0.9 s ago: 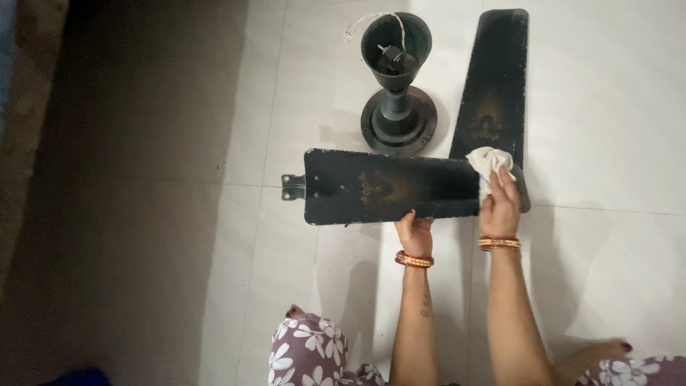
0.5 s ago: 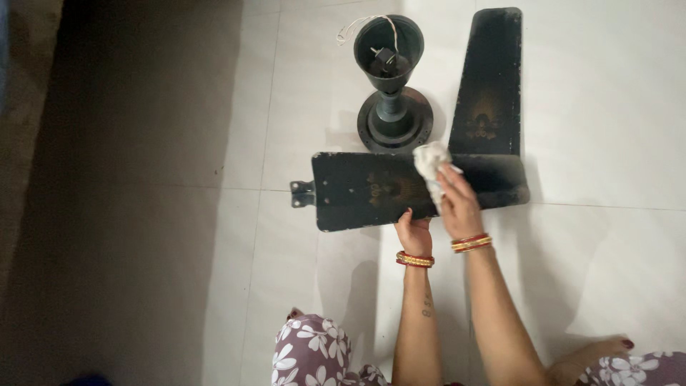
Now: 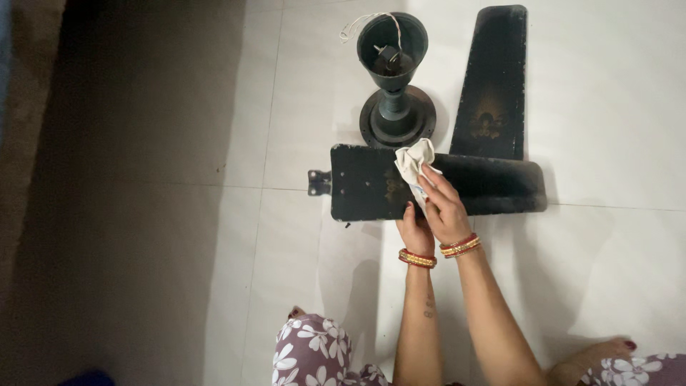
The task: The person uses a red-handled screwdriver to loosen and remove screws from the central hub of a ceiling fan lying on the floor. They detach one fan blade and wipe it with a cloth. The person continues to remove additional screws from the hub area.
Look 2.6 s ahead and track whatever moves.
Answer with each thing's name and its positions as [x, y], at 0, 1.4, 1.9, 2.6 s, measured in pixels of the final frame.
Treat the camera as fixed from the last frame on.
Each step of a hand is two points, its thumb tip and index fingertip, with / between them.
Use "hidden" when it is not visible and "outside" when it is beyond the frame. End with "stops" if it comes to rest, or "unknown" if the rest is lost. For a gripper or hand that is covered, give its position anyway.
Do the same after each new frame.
black fan blade: [433, 184] [447, 190] [453, 193] [464, 197]
white cloth: [414, 163] [417, 163] [387, 173] [372, 174]
left hand: [409, 206]/[403, 189] [412, 209]/[405, 193] [377, 216]/[393, 194] [370, 216]/[392, 196]
right hand: [436, 199]/[424, 176] [436, 198]/[426, 173] [414, 207]/[397, 185] [402, 208]/[385, 185]

